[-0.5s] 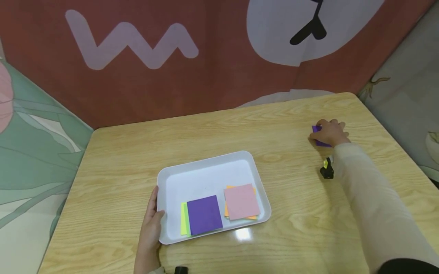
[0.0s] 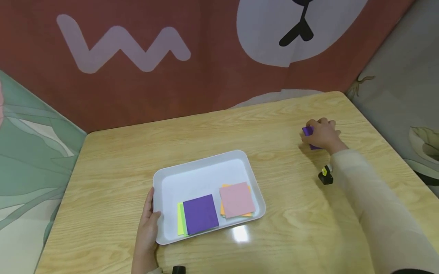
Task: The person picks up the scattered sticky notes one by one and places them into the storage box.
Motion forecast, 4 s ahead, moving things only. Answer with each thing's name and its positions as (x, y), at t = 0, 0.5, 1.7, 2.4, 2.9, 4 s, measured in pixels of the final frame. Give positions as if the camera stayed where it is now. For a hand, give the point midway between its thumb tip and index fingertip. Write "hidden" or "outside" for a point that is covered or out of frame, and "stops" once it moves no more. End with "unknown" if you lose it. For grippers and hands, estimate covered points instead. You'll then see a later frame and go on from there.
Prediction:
purple sticky note pad: (313, 137) (307, 142) (288, 149) (269, 159) (258, 170) hidden
right hand: (307, 131) (302, 137) (285, 148) (267, 160) (254, 173) unknown

